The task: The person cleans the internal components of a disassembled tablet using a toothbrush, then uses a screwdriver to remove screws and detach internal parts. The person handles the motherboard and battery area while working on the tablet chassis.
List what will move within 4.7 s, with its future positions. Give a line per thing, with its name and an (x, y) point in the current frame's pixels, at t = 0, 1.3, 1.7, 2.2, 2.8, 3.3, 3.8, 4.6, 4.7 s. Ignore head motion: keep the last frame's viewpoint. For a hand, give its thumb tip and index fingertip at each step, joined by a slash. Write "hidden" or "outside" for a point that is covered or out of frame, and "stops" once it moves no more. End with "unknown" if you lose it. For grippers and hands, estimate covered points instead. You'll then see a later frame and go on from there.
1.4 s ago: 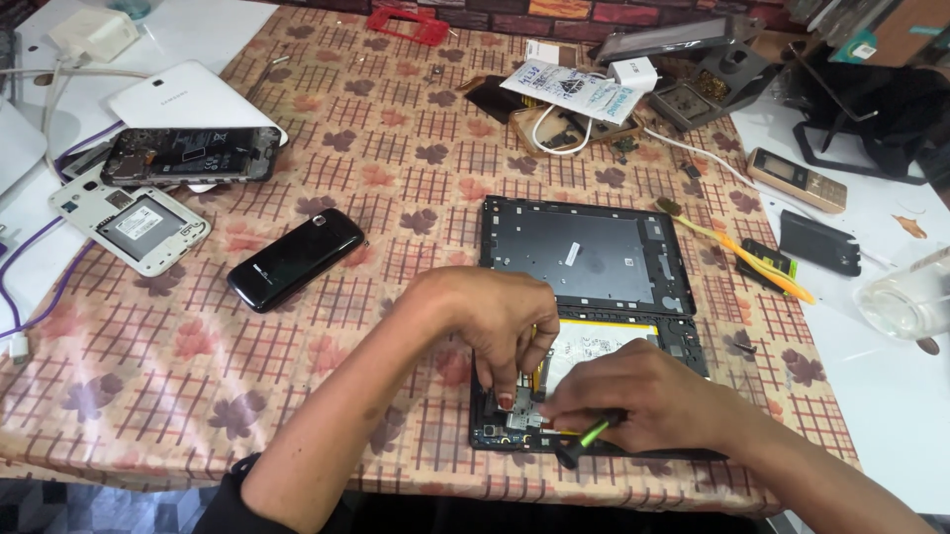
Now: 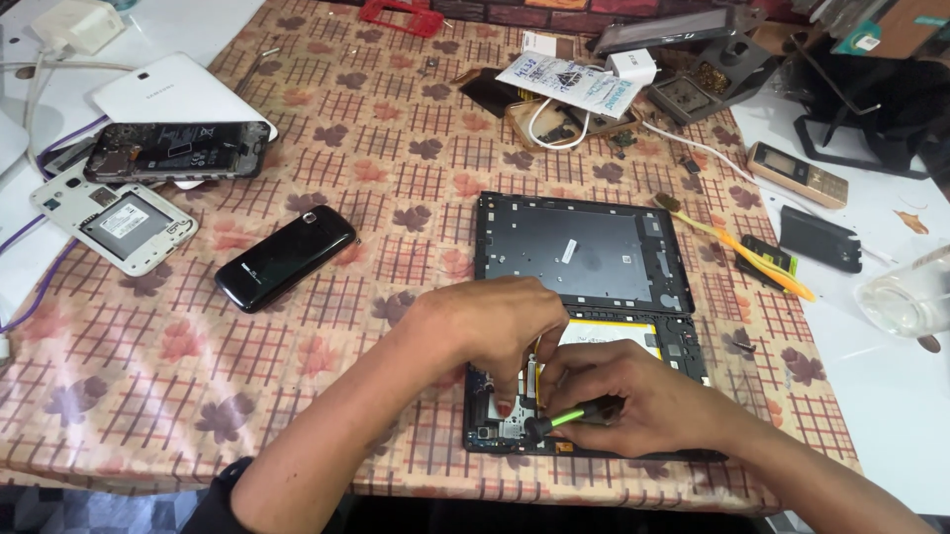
green and black screwdriver: (568, 418) (558, 437) (553, 440) (579, 471) (609, 447) (601, 451) (594, 453) (585, 419) (608, 398)
left hand: (496, 414)/(529, 368) (493, 410)/(522, 362) (491, 416)/(511, 370) (493, 423)/(514, 383) (493, 425)/(516, 370) (498, 425)/(522, 365) (496, 425)/(516, 352) (485, 420)/(505, 370) (487, 422)/(510, 377)
right hand: (564, 438)/(549, 422) (554, 444)/(521, 423) (550, 446)/(524, 421) (569, 463)/(528, 436) (597, 442)/(536, 431) (572, 436)/(564, 431) (577, 422)/(544, 423) (578, 404)/(533, 382) (600, 397)/(549, 367)

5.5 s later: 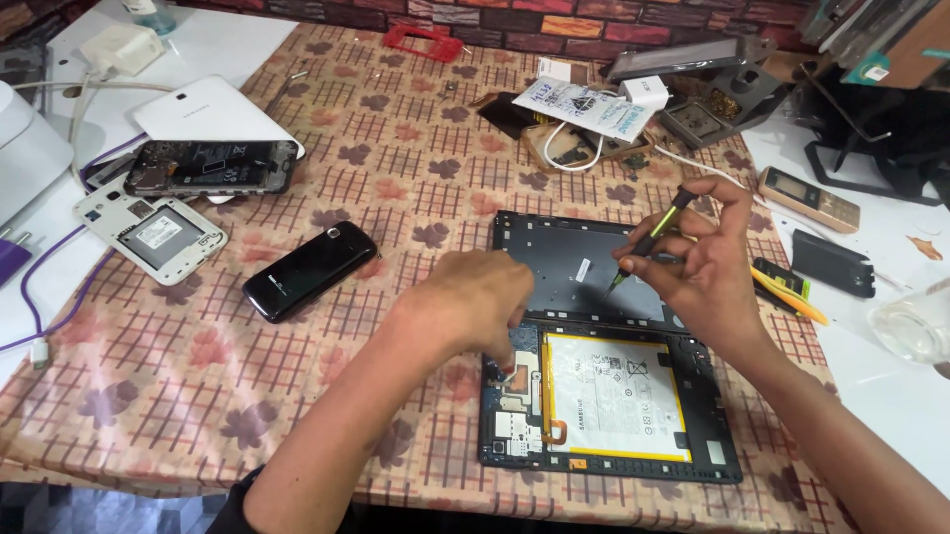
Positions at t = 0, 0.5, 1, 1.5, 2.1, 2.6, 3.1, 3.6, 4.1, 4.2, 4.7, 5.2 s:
green and black screwdriver: (652, 237) (650, 244) (627, 250) (594, 255) (537, 256) (532, 266) (533, 266) (535, 267) (529, 268) (522, 269) (517, 271) (507, 286)
left hand: (503, 369)/(504, 326) (495, 405)/(503, 365) (479, 290)/(486, 278) (476, 305)/(483, 292) (480, 301)/(484, 285) (481, 304)/(480, 286) (480, 310)/(481, 287) (482, 304)/(484, 283) (477, 303)/(485, 282) (491, 286)/(480, 281) (438, 291)/(442, 271) (445, 312)/(441, 284)
right hand: (632, 261)/(682, 192) (634, 261)/(689, 201) (616, 262)/(671, 220) (582, 275)/(642, 214) (527, 279)/(575, 212) (523, 285)/(570, 218) (521, 290)/(568, 226) (519, 292)/(568, 234) (523, 289)/(559, 226) (530, 286)/(550, 227) (513, 287)/(539, 238) (496, 302)/(527, 244)

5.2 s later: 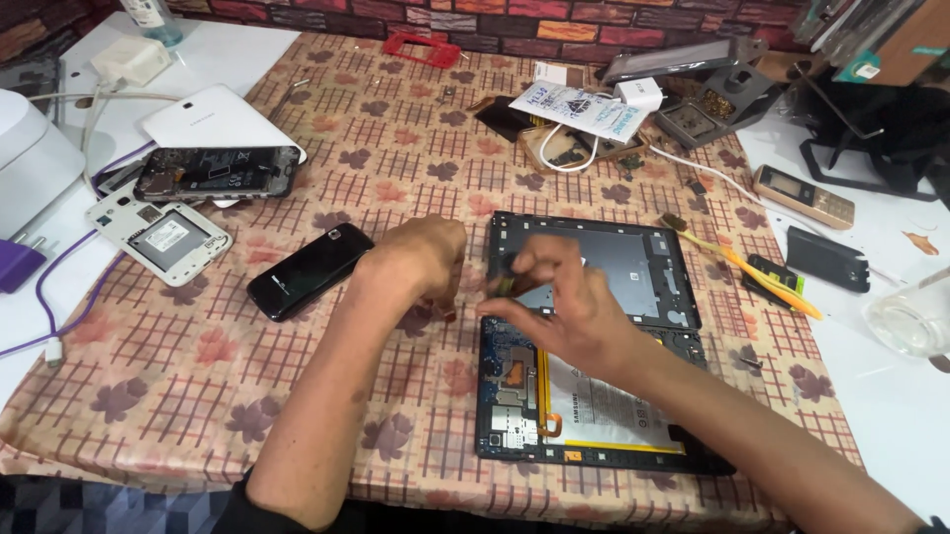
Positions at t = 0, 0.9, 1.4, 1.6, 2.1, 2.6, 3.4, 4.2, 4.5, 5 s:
green and black screwdriver: (503, 286) (516, 262) (546, 228) (549, 227) (547, 250) (528, 302) (531, 304) (521, 319) (516, 319) (529, 328)
left hand: (443, 313)/(440, 286) (463, 331)/(467, 311) (473, 330)/(471, 305) (470, 332)/(466, 309) (472, 333)/(471, 311) (478, 346)/(471, 303) (490, 377)/(486, 316) (475, 357)/(479, 316) (487, 366)/(486, 320) (468, 350)/(473, 322)
right hand: (493, 302)/(522, 245) (527, 279)/(549, 215) (544, 246)/(584, 191) (544, 244)/(583, 190) (542, 269)/(586, 202) (524, 326)/(558, 253) (525, 332)/(559, 260) (516, 344)/(551, 280) (510, 345)/(542, 283) (508, 349)/(544, 290)

